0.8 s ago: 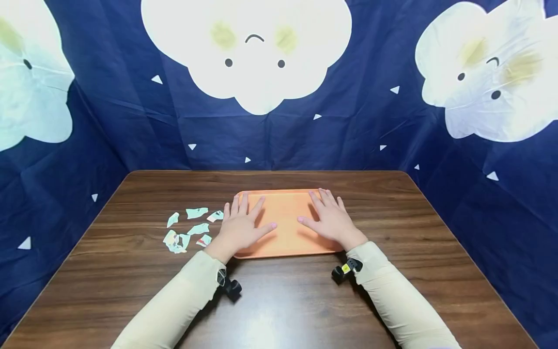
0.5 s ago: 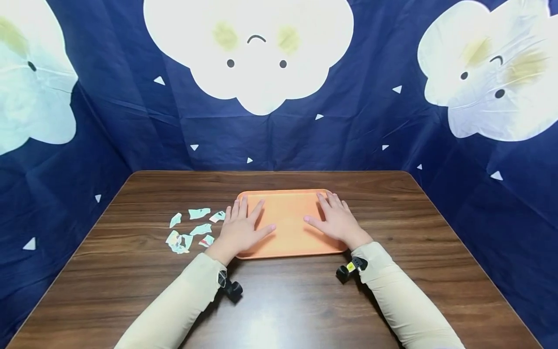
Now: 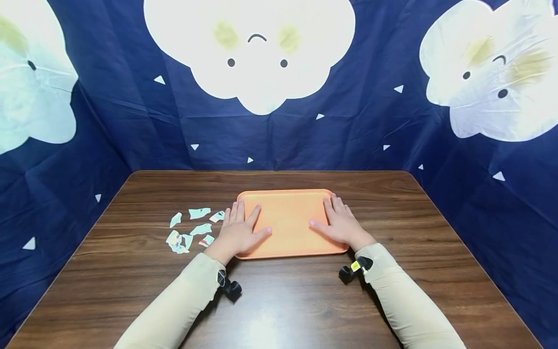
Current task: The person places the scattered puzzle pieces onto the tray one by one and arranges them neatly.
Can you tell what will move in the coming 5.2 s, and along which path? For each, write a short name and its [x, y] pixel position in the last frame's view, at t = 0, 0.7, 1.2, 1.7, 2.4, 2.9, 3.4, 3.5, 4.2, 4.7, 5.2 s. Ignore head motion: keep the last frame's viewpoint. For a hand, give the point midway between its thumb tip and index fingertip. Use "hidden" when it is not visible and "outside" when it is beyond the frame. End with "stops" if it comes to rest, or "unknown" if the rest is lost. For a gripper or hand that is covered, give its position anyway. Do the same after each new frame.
light blue puzzle piece with black mark: [199, 212] [199, 212] [199, 212] [199, 212] [199, 212] [199, 212] [200, 210] [201, 210] [209, 207] [219, 202] [227, 198]
left hand: [257, 217] [260, 213] [236, 205] [202, 205] [178, 210] [185, 212] [188, 211] [189, 211] [197, 210] [207, 204] [214, 199]
right hand: [311, 209] [319, 201] [332, 200] [335, 215] unknown

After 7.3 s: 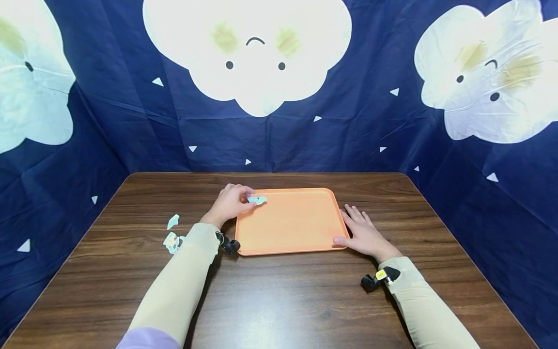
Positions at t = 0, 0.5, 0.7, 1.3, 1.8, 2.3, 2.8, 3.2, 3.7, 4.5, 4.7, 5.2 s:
light blue puzzle piece with pink tip and black spot: [219, 218] [219, 218] [219, 218] [219, 218] [219, 218] [219, 218] [219, 218] [218, 217] [219, 216] [224, 210] [226, 208] [230, 200]
left hand: [247, 200] [247, 204] [247, 205] [240, 194] [221, 196] [214, 206] [213, 214] [210, 216] [208, 217] [214, 210] [217, 207] [219, 196]

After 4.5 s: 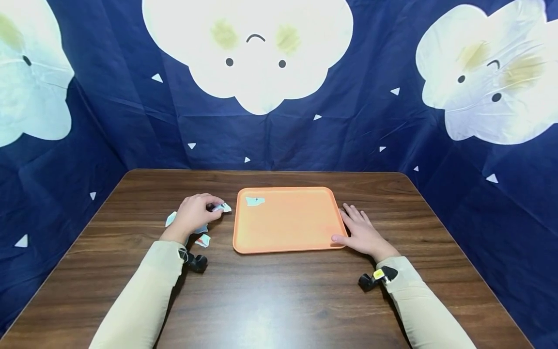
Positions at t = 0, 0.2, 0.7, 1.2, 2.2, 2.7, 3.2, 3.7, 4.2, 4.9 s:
light blue puzzle piece with pink tip and black spot: [222, 208] [225, 206] [229, 198] [240, 195] [263, 195] [272, 197] [278, 200] stops
left hand: [213, 208] [215, 205] [218, 194] [229, 191] [255, 189] [263, 191] [270, 194] stops

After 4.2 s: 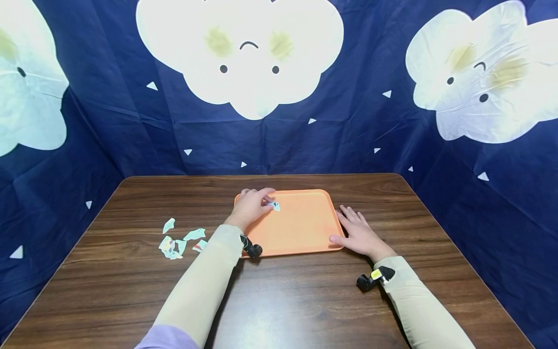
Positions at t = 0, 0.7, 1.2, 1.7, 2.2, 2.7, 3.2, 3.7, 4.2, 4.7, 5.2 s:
long plain light blue puzzle piece: [194, 235] [194, 235] [194, 235] [194, 235] [194, 235] [194, 235] [194, 235] [194, 235] [197, 234] [197, 230] [207, 221]
left hand: [267, 200] [267, 199] [262, 196] [240, 198] [219, 202] [198, 211] [188, 223] [189, 232] [189, 236] [189, 231] [198, 220]

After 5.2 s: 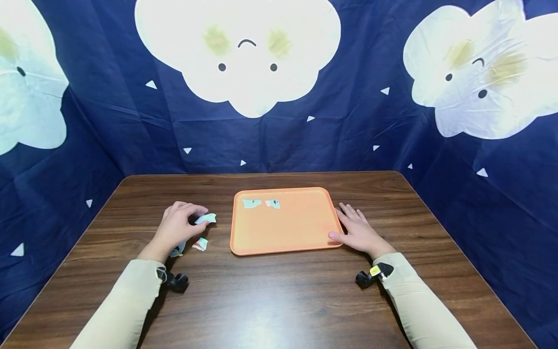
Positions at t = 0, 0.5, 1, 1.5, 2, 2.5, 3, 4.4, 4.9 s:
long plain light blue puzzle piece: [206, 219] [220, 209] [235, 205] [246, 201] [255, 198] [269, 197] [279, 197] [292, 204] [292, 203]
left hand: [198, 219] [212, 207] [227, 202] [238, 198] [250, 195] [263, 194] [272, 195] [285, 200] [285, 201]

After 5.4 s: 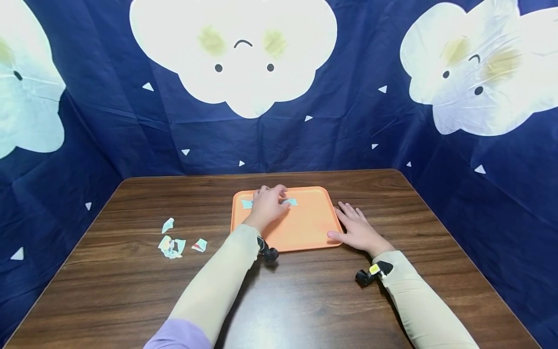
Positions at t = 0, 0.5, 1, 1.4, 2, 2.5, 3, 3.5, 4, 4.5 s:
small light blue puzzle piece: [167, 225] [167, 225] [167, 225] [167, 225] [167, 225] [167, 225] [168, 225] [167, 226] [171, 225] [186, 222]
left hand: [281, 197] [255, 195] [222, 199] [199, 205] [171, 215] [164, 222] [162, 224] [163, 224] [165, 222] [182, 218]

